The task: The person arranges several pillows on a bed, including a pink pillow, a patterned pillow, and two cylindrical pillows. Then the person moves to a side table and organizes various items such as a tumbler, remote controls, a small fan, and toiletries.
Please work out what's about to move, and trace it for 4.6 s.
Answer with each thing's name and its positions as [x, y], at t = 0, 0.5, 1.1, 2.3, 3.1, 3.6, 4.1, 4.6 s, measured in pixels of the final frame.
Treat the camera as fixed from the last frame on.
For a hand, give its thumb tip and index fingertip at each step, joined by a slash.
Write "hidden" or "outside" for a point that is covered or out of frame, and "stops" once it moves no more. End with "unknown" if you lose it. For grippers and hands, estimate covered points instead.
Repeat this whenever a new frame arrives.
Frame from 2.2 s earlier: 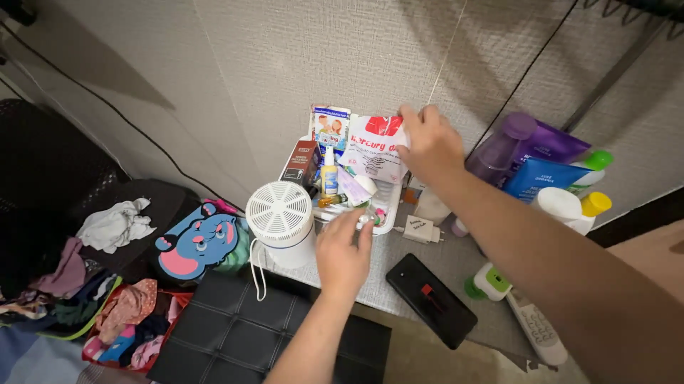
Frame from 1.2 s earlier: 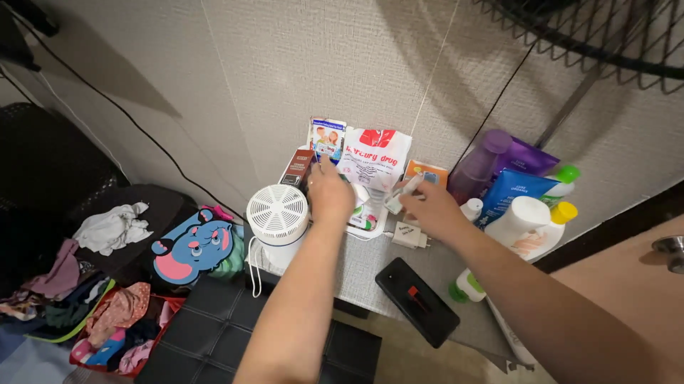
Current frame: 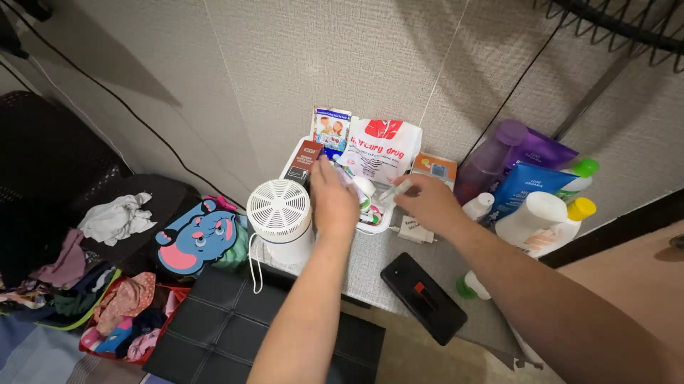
small clear bottle: [393, 192] [391, 193] [378, 197] [379, 191] hidden hidden hidden hidden
lilac tube with blue cap: [346, 177] [346, 177] [346, 177] [346, 177] [346, 177] [345, 191] [355, 177] [402, 145]
left hand: [349, 190]/[329, 159] [365, 215]/[362, 205] [361, 234]/[361, 226] [343, 210]/[347, 211] [352, 232]/[353, 220] [352, 236]/[353, 221] [351, 234]/[354, 223] [353, 200]/[354, 197]
right hand: [396, 197]/[395, 183] [392, 194]/[390, 184] [385, 196]/[380, 189] [378, 214]/[373, 206] [356, 210]/[354, 195] [358, 202]/[358, 202] [373, 168]/[378, 181] [420, 139]/[422, 136]

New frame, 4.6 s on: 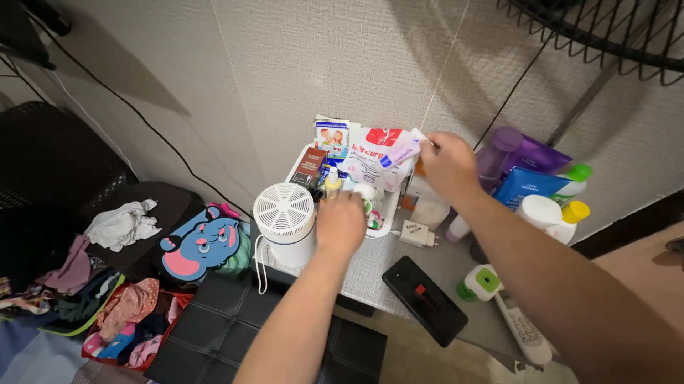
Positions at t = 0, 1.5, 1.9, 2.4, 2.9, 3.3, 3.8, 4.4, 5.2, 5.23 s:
lilac tube with blue cap: [402, 150] [391, 182] [389, 183] [390, 184] [389, 185] [391, 183] stops
left hand: [355, 204]/[356, 201] [374, 194]/[372, 193] [377, 199]/[375, 188] [369, 207]/[364, 189] [340, 209]/[343, 210] [332, 203]/[334, 206] [338, 181]/[339, 183] [336, 172]/[339, 170] [346, 183]/[352, 181] [346, 183]/[351, 181]
right hand: [420, 145]/[421, 142] [405, 176]/[411, 186] [403, 177]/[404, 182] [405, 183]/[401, 174] [402, 176]/[396, 174] [410, 171]/[403, 169] [409, 176]/[401, 171] [410, 181]/[402, 171] [407, 183]/[405, 166] [407, 183]/[405, 165]

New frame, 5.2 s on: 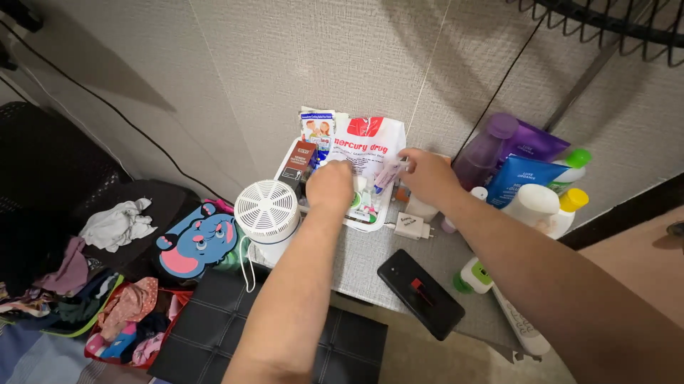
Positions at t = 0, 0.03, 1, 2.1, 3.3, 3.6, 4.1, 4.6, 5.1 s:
lilac tube with blue cap: [388, 172] [388, 172] [376, 139] [338, 168] stops
left hand: [338, 177]/[344, 174] [338, 177]/[344, 175] [353, 228]/[356, 218] [345, 230]/[346, 218] [335, 183]/[340, 180] [334, 188]/[339, 182] [339, 203]/[347, 191] [354, 238]/[357, 227] [349, 241]/[351, 229]
right hand: [401, 175]/[398, 157] [401, 175]/[398, 157] [395, 134]/[391, 129] [353, 157]/[343, 148] [393, 184]/[387, 181] [388, 179]/[383, 179] [372, 184]/[366, 180] [371, 183]/[363, 184] [373, 191]/[359, 183]

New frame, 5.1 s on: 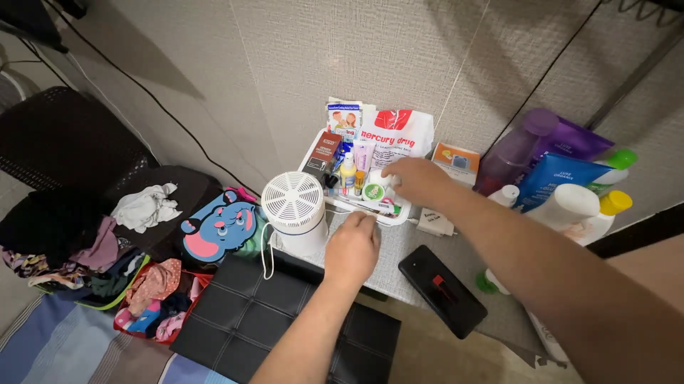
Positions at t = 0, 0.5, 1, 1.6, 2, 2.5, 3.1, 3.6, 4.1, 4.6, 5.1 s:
small white powder bottle: [502, 197] [502, 197] [502, 197] [502, 197] [508, 208] [499, 210] [495, 206] [479, 201] hidden hidden hidden
white and clear trigger spray bottle: [561, 209] [561, 209] [561, 209] [561, 209] [561, 209] [561, 209] [561, 209] [561, 209] [561, 209] [528, 206] [538, 212]
left hand: [371, 233]/[373, 221] [374, 234]/[376, 222] [402, 244]/[406, 233] [456, 232]/[457, 218] [514, 213]/[499, 183] [503, 205]/[497, 188] [494, 199]/[497, 185] [480, 193]/[485, 175] [609, 239]/[573, 168] [550, 210]/[528, 169] [565, 237]/[533, 169]
right hand: [397, 185]/[383, 176] [415, 188]/[403, 167] [484, 250]/[474, 229] [567, 257]/[561, 239] [595, 266]/[584, 247] [595, 282]/[587, 262] [577, 283]/[576, 262] [620, 296]/[611, 275] [649, 295]/[639, 274] [642, 297]/[631, 276] [625, 283]/[621, 255]

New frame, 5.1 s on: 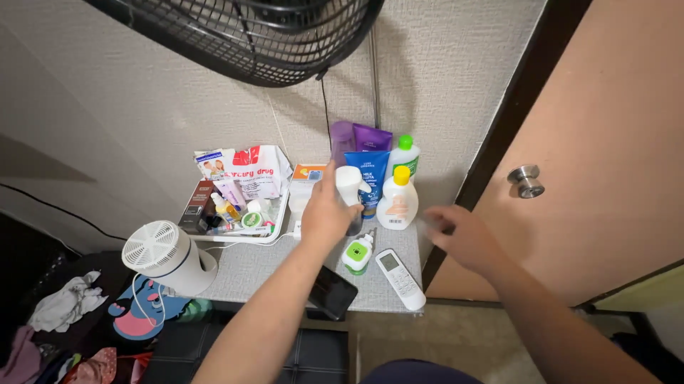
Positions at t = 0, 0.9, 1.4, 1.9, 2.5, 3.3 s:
green and white pump bottle: [357, 254] [357, 254] [357, 254] [358, 250] [278, 190] [309, 157]
left hand: [361, 208]/[329, 166] [308, 231]/[298, 214] [351, 255]/[341, 231] [363, 267]/[352, 235] [292, 199]/[271, 179] [306, 165]/[299, 147]
right hand: [428, 230]/[428, 210] [402, 199]/[411, 184] [401, 200]/[416, 181] [396, 231]/[401, 216] [396, 240]/[393, 222] [412, 249]/[405, 237]

